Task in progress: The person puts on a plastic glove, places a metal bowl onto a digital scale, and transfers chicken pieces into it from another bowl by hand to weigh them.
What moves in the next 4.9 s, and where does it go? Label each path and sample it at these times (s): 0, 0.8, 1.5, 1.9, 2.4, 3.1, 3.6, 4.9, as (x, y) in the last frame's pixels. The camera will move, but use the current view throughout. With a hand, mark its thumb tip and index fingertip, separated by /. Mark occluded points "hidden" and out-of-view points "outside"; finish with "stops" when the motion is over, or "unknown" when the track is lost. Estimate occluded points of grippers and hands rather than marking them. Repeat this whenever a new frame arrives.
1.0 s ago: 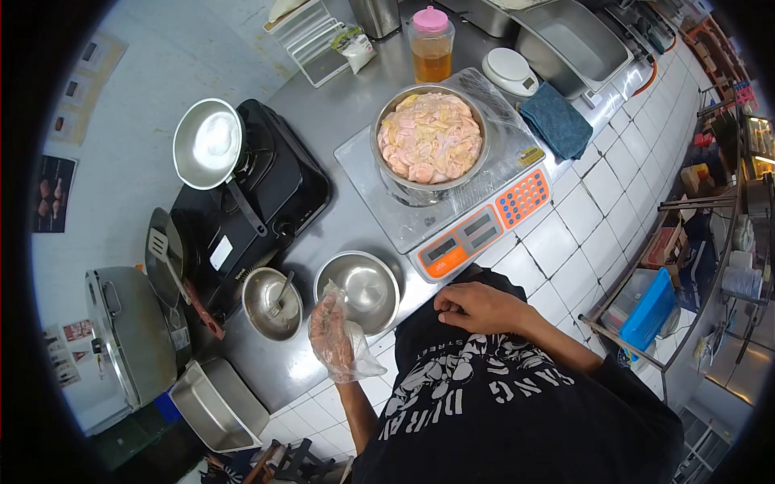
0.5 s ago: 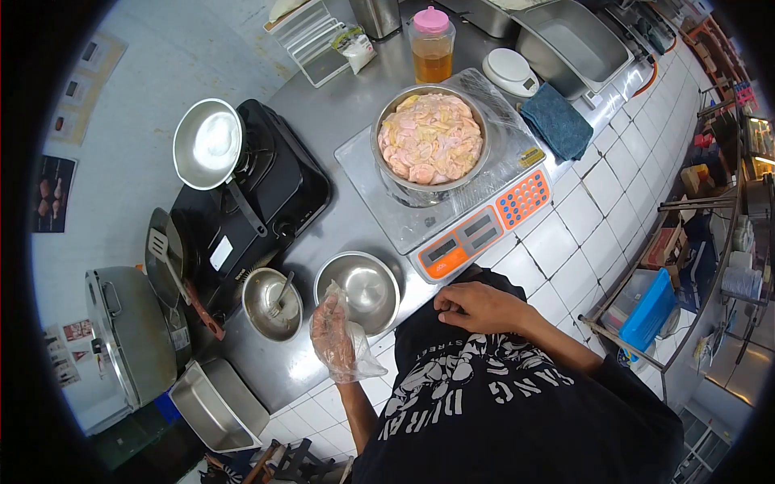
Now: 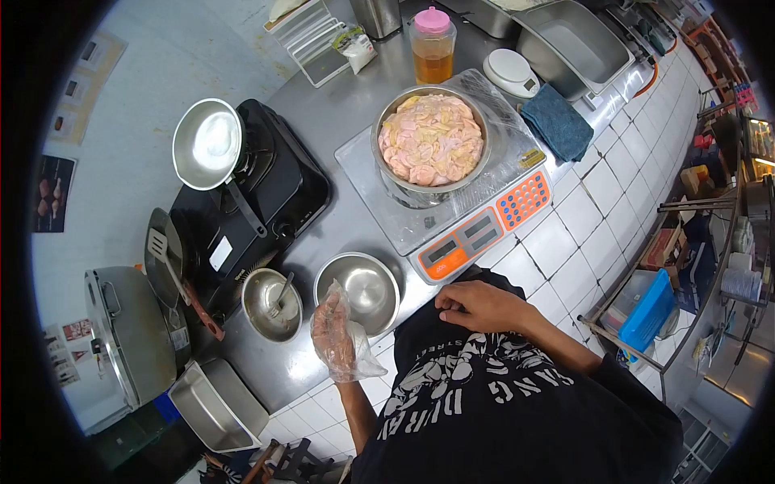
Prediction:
left hand: (340, 307)/(336, 296) (349, 327)/(344, 316) (403, 378)/(395, 369) (466, 413)/(458, 409) (498, 393)/(493, 390) (496, 388)/(493, 385) (501, 382)/(498, 379) (499, 382)/(496, 379)
right hand: (445, 319)/(447, 310) (509, 119)/(501, 132) (508, 121)/(501, 130) (506, 122)/(494, 137) (510, 122)/(495, 142) (534, 136)/(512, 149) stops

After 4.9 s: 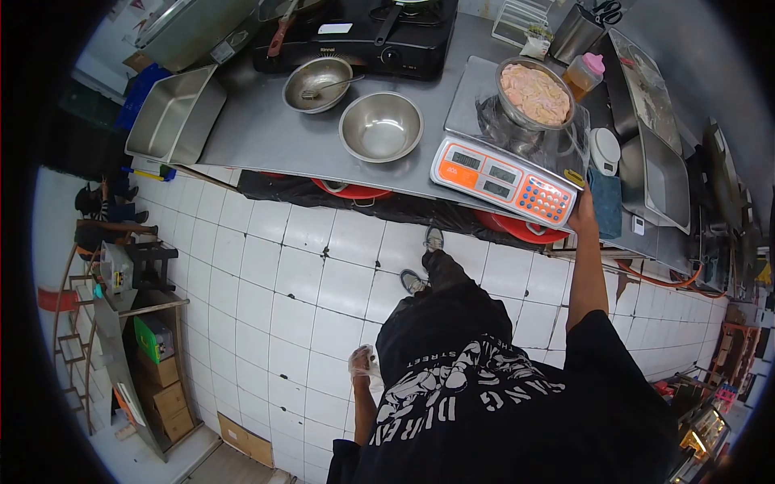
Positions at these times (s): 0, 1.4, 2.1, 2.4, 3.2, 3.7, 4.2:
metal bowl of raw chicken pieces: (534, 94) (534, 94) (534, 94) (534, 94) (534, 94) (537, 96) (512, 58)
left hand: (366, 347)/(365, 343) (366, 344)/(366, 340) (366, 345)/(366, 340) (364, 344)/(366, 340) (383, 231)/(383, 218) (514, 101)/(511, 90) (480, 78)/(479, 62)

